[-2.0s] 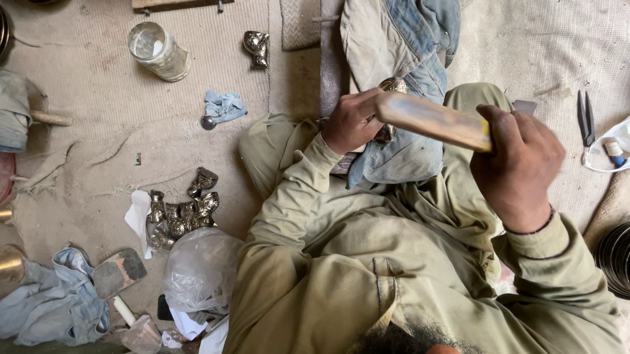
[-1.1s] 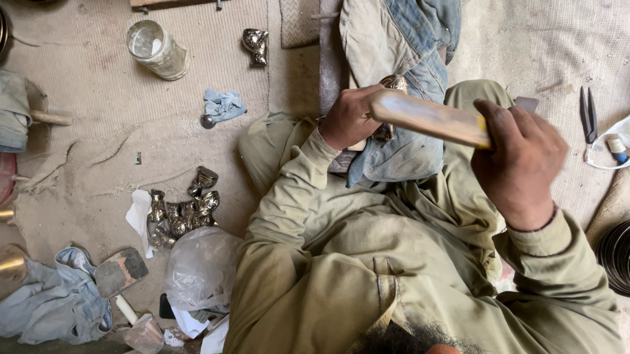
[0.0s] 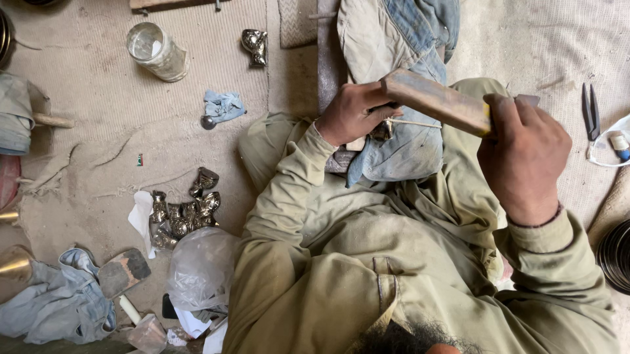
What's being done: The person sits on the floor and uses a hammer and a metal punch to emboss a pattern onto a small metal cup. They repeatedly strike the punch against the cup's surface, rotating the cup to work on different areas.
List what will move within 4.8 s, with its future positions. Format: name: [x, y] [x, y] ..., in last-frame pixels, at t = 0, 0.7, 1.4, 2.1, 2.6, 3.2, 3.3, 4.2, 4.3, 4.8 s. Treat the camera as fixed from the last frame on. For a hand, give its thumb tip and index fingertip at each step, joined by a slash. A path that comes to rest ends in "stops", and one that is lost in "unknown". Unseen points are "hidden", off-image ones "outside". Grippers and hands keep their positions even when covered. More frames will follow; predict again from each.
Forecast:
wooden mallet stick with yellow handle: [463, 113] [516, 119] [521, 156] [479, 139] [475, 132] [475, 132] [485, 141] [479, 144] [475, 132] [479, 131]
dark metal punch: [392, 104] [402, 98] [361, 88] [414, 109] [414, 107] [415, 106] [414, 107] [415, 111] [409, 99] [415, 103]
left hand: [400, 114]/[406, 90] [401, 116]/[407, 93] [385, 93]/[380, 78] [408, 114]/[431, 98] [408, 117]/[432, 97] [408, 113]/[429, 97] [407, 110]/[428, 96] [407, 110]/[429, 100] [408, 114]/[429, 96] [409, 118]/[431, 91]
right hand: [497, 118]/[491, 105] [503, 121]/[506, 106] [487, 147]/[501, 141] [476, 148]/[489, 140] [489, 143]/[494, 135] [491, 149]/[493, 135] [492, 149]/[495, 135] [490, 151]/[492, 136] [488, 151]/[490, 136] [487, 142]/[497, 134]

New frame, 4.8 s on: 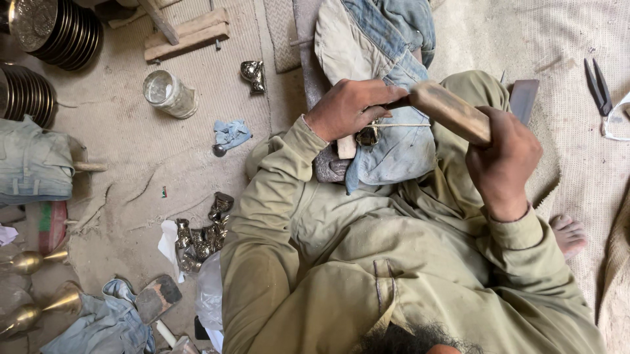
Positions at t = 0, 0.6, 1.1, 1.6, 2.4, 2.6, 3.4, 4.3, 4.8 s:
wooden mallet stick with yellow handle: [465, 121] [488, 125] [481, 123] [463, 118] [465, 121] [470, 124] [477, 134] [479, 117] [485, 134]
dark metal punch: [395, 103] [389, 94] [395, 100] [394, 100] [394, 103] [395, 104] [395, 107] [403, 92] [384, 78]
left hand: [392, 118]/[407, 90] [390, 114]/[400, 84] [391, 115]/[409, 87] [389, 114]/[406, 88] [387, 116]/[406, 92] [386, 116]/[407, 93] [385, 115]/[407, 94] [391, 110]/[409, 78] [391, 99]/[404, 69]
right hand: [476, 131]/[483, 122] [466, 129]/[486, 129] [467, 126]/[478, 120] [473, 127]/[480, 120] [477, 136]/[479, 119] [479, 135]/[479, 118] [476, 132]/[482, 123] [468, 120]/[479, 120] [464, 133]/[483, 123]

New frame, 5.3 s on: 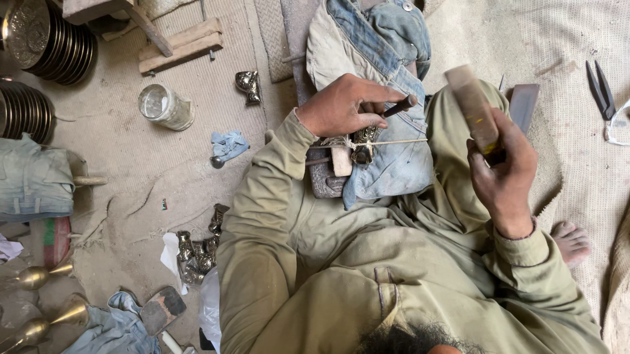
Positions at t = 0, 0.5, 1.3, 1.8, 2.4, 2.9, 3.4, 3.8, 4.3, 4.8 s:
wooden mallet stick with yellow handle: [480, 125] [470, 120] [465, 117] [475, 118] [465, 121] [480, 128] [491, 117] [474, 117] [482, 118] [468, 117]
dark metal punch: [397, 108] [399, 105] [397, 106] [397, 108] [398, 111] [396, 118] [390, 104] [396, 108] [398, 108] [382, 99]
left hand: [386, 128]/[404, 96] [387, 128]/[407, 93] [386, 129]/[406, 97] [385, 130]/[407, 100] [384, 133]/[407, 102] [381, 137]/[406, 109] [383, 129]/[392, 87] [384, 131]/[401, 98] [385, 132]/[404, 99] [381, 121]/[384, 91]
right hand: [475, 146]/[492, 114] [486, 140]/[495, 107] [484, 134]/[489, 104] [487, 139]/[489, 108] [483, 141]/[491, 112] [487, 147]/[488, 115] [477, 140]/[487, 111] [480, 130]/[488, 97] [478, 140]/[485, 115] [462, 144]/[475, 110]

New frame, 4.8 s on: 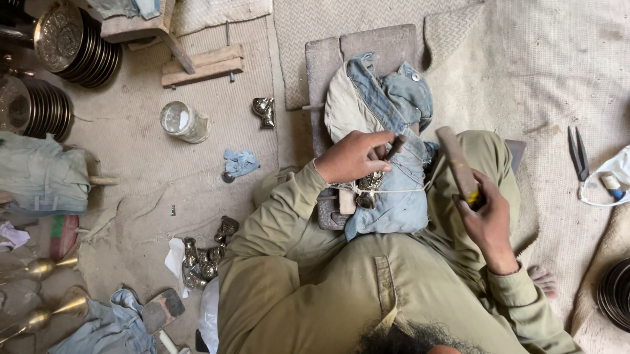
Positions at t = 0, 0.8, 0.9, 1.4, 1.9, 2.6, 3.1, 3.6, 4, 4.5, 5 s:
wooden mallet stick with yellow handle: [463, 174] [459, 169] [485, 169] [457, 169] [465, 171] [466, 171] [473, 164] [455, 165] [473, 165] [459, 163] [477, 158]
dark metal punch: [392, 150] [402, 158] [402, 159] [401, 160] [401, 162] [401, 163] [399, 154] stops
left hand: [389, 170]/[394, 143] [392, 177]/[409, 148] [391, 177]/[409, 148] [391, 180]/[409, 151] [390, 182]/[411, 153] [389, 182]/[411, 153] [390, 174]/[405, 144] [389, 173]/[404, 148] [390, 175]/[406, 146] stops
right hand: [455, 196]/[469, 169] [473, 186]/[479, 160] [472, 186]/[481, 159] [473, 187]/[474, 159] [468, 189]/[474, 175] [469, 187]/[468, 165] [465, 184]/[476, 161] [460, 184]/[468, 159] [467, 185]/[474, 161] [456, 186]/[472, 155] [468, 178]/[473, 158]

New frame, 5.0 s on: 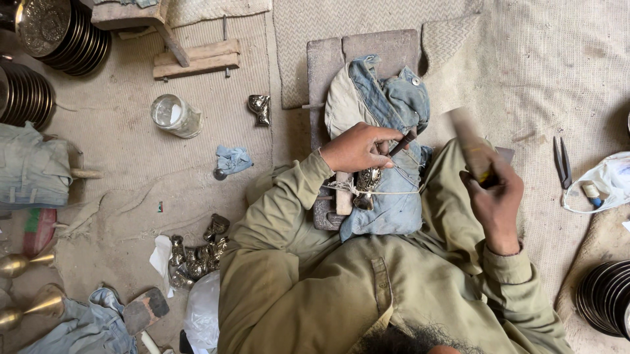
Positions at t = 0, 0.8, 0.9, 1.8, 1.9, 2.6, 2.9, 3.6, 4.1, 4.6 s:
wooden mallet stick with yellow handle: [475, 155] [465, 157] [470, 153] [459, 155] [469, 154] [455, 147] [487, 136] [477, 133] [468, 128] [464, 134]
dark metal punch: [400, 146] [401, 144] [400, 146] [403, 144] [403, 146] [397, 135] [401, 136] [395, 132] stops
left hand: [392, 167]/[406, 138] [391, 167]/[406, 137] [392, 167]/[406, 136] [391, 167]/[410, 141] [393, 166]/[411, 137] [393, 159]/[401, 127] [395, 160]/[406, 135] [393, 154]/[397, 118] [391, 154]/[396, 119] [391, 155]/[400, 126]
right hand: [466, 175]/[473, 155] [462, 172]/[472, 158] [462, 171]/[473, 159] [467, 172]/[474, 157] [468, 171]/[475, 160] [465, 165]/[472, 135] [468, 161]/[476, 133] [465, 157]/[481, 125] [473, 145]/[470, 122] [473, 143]/[474, 125]

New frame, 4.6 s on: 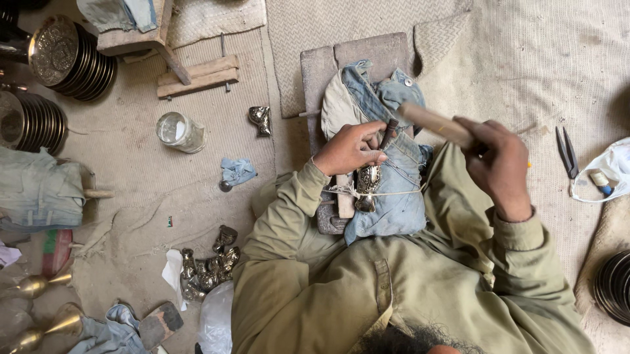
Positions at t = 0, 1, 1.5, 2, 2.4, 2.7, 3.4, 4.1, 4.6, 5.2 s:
wooden mallet stick with yellow handle: [455, 133] [450, 138] [474, 100] [464, 145] [443, 182] [451, 193] [452, 200] [429, 175] [423, 186] [423, 187]
dark metal punch: [387, 136] [384, 134] [381, 133] [340, 138] [330, 205] [325, 210] [327, 201] [350, 213] [350, 208] [350, 219]
small embossed metal cup: [368, 183] [368, 183] [368, 183] [368, 183] [368, 183] [368, 183] [368, 183] [357, 179] stops
left hand: [385, 158]/[391, 129] [382, 156]/[391, 130] [381, 156]/[386, 127] [355, 156]/[352, 140] [372, 217]/[346, 198] [366, 219]/[342, 202] [357, 219]/[338, 197] [367, 218]/[347, 204] [368, 214]/[347, 200] [358, 213]/[345, 216]
right hand: [465, 142]/[464, 123] [463, 144]/[454, 118] [462, 137]/[464, 108] [454, 176]/[460, 154] [427, 203]/[433, 191] [431, 220]/[437, 204] [429, 232]/[441, 206] [417, 206]/[425, 184] [410, 201]/[412, 181] [367, 180]/[360, 159]

